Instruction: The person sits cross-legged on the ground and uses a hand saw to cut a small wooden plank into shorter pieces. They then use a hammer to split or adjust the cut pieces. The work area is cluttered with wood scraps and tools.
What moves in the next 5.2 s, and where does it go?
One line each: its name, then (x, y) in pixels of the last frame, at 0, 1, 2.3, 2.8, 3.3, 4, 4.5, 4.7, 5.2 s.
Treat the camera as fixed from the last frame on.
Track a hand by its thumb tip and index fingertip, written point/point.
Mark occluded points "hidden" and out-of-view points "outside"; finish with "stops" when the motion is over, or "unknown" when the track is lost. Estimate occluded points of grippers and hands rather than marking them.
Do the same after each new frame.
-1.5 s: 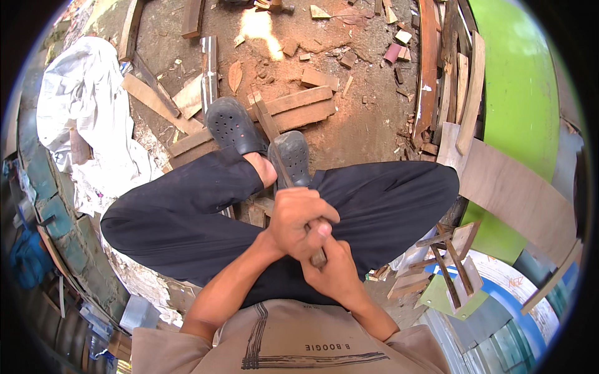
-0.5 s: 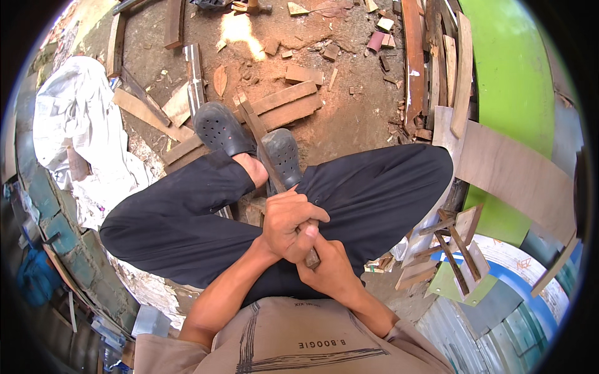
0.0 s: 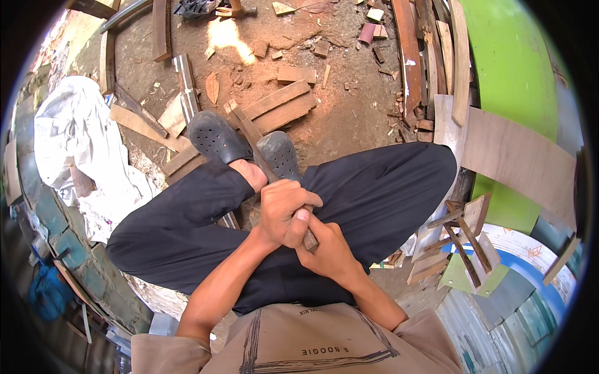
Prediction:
hand saw with wooden handle: (269, 172) (264, 158) (241, 114) (240, 114) (241, 126) (249, 165) (260, 173) (261, 169) (254, 147)
left hand: (303, 204)/(312, 196) (298, 176)/(302, 172) (240, 141)/(244, 126) (240, 142)/(242, 135) (234, 138)/(238, 133) (229, 138)/(233, 131) stops
right hand: (290, 229)/(288, 196) (284, 198)/(284, 180) (267, 158)/(262, 126) (271, 165)/(263, 132) (265, 171)/(259, 135) (259, 202)/(261, 159) (268, 227)/(267, 178) (269, 224)/(267, 176) (270, 196)/(265, 153)

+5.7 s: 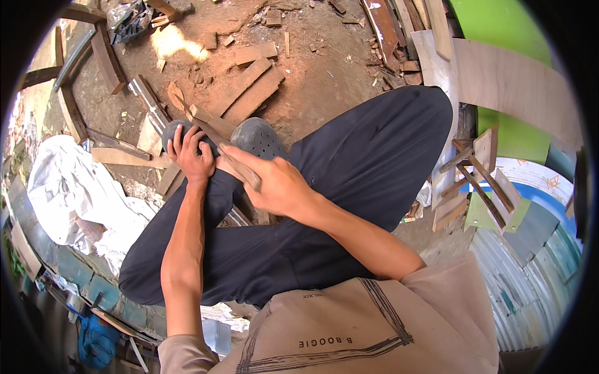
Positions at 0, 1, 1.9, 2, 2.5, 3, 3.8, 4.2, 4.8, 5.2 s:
hand saw with wooden handle: (219, 145) (348, 165) (335, 106) (333, 94) (270, 135) (258, 122) (257, 97) (311, 83) (334, 87) (301, 108)
small brown wooden plank: (217, 124) (212, 122) (233, 123) (227, 122) (227, 235) (235, 206) (221, 135) (197, 104) (197, 113) (201, 118)
left hand: (202, 141)/(202, 132) (187, 99)/(183, 99) (194, 87)/(177, 79) (181, 81)/(170, 71) (61, 136)/(90, 99) (69, 91)/(111, 72) (215, 93)/(196, 73) (223, 94)/(191, 67) (214, 107)/(208, 82) (213, 116)/(204, 102)
right hand: (251, 188)/(232, 150) (376, 224)/(376, 180) (356, 170)/(356, 120) (352, 160)/(347, 113) (269, 198)/(266, 154) (256, 213)/(262, 154) (244, 153)/(254, 125) (298, 121)/(303, 99) (320, 129)/(322, 108) (312, 152)/(314, 115)

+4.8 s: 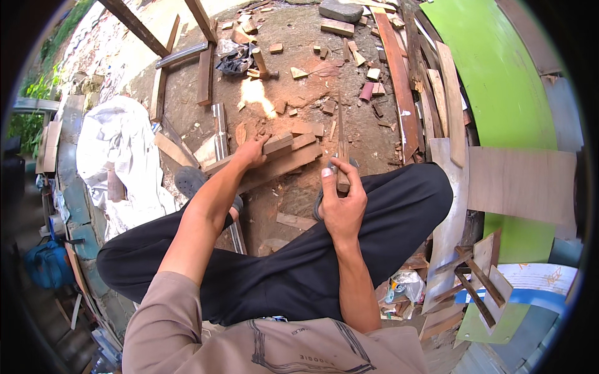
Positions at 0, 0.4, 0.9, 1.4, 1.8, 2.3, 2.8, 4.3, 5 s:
hand saw with wooden handle: (342, 150) (319, 158) (297, 188) (286, 192) (288, 196) (277, 179) (271, 180) (272, 155) (278, 166)
small brown wooden plank: (251, 153) (252, 159) (267, 154) (267, 155) (268, 155) (267, 152) (268, 151) (265, 154) (265, 156)
left hand: (263, 157)/(267, 137) (260, 164)/(258, 151) (267, 165)/(262, 148) (266, 164)/(262, 148) (265, 166)/(260, 148) (264, 162)/(257, 151) stops
right hand: (326, 172)/(332, 163) (317, 186)/(326, 166) (302, 219)/(311, 195) (291, 225)/(297, 198) (289, 229)/(298, 201) (278, 205)/(288, 180) (270, 210)/(284, 183) (278, 176)/(284, 158) (284, 187)/(289, 167)

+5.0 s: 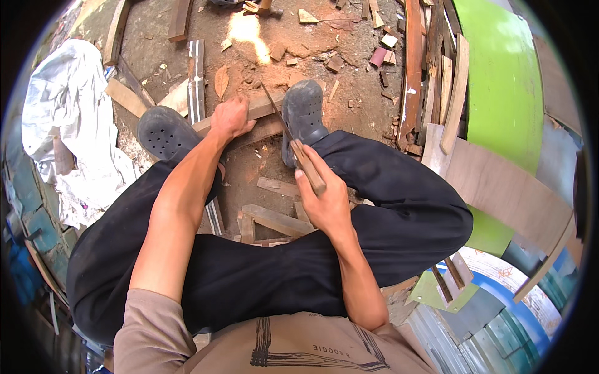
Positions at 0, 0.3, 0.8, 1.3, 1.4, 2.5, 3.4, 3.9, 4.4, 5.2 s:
hand saw with wooden handle: (293, 141) (287, 123) (284, 121) (289, 137) (304, 168) (289, 139) (304, 159) (296, 139) (304, 147) (286, 119)
left hand: (252, 121)/(243, 104) (251, 121)/(243, 105) (253, 121)/(244, 105) (252, 120)/(244, 105) (251, 120)/(244, 104) (251, 122)/(244, 107) (253, 122)/(246, 104) (262, 119)/(247, 102) (266, 112)/(243, 100) (261, 107)/(239, 106)
right hand: (300, 171)/(307, 144) (295, 161)/(302, 137) (292, 157)/(298, 135) (296, 171)/(303, 145) (306, 200)/(314, 169) (296, 173)/(303, 146) (313, 193)/(322, 162) (317, 176)/(318, 145) (332, 183)/(327, 156) (298, 143)/(300, 130)

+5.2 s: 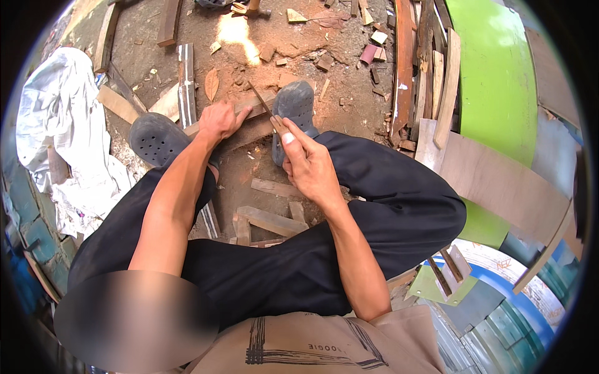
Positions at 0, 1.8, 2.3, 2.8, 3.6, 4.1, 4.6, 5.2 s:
hand saw with wooden handle: (274, 120) (303, 168) (293, 140) (277, 114) (278, 130) (278, 128) (271, 114) (284, 142)
right hand: (287, 144)/(289, 131) (310, 197)/(302, 172) (301, 170)/(296, 153) (289, 144)/(287, 130) (291, 157)/(287, 139) (294, 153)/(290, 135) (289, 138)/(286, 125) (305, 176)/(301, 155)

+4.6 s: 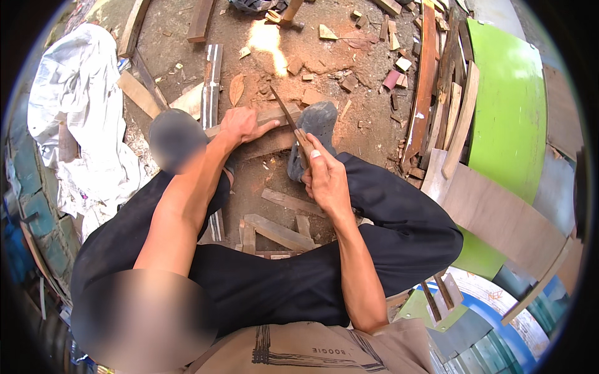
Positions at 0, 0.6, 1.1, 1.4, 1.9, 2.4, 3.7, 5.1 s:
hand saw with wooden handle: (297, 132) (307, 162) (317, 188) (304, 147) (321, 185) (323, 179) (317, 158) (305, 151)
left hand: (278, 128)/(251, 121) (277, 127)/(247, 120) (275, 125)/(245, 118) (273, 123)/(245, 116) (268, 122)/(241, 114) (268, 124)/(241, 115) (266, 123)/(242, 114) (279, 134)/(256, 110)
right hand: (312, 159)/(309, 144) (323, 198)/(321, 177) (328, 218)/(324, 194) (310, 181)/(311, 159) (325, 216)/(321, 186) (325, 206)/(326, 176) (313, 194)/(314, 165) (324, 173)/(317, 154)

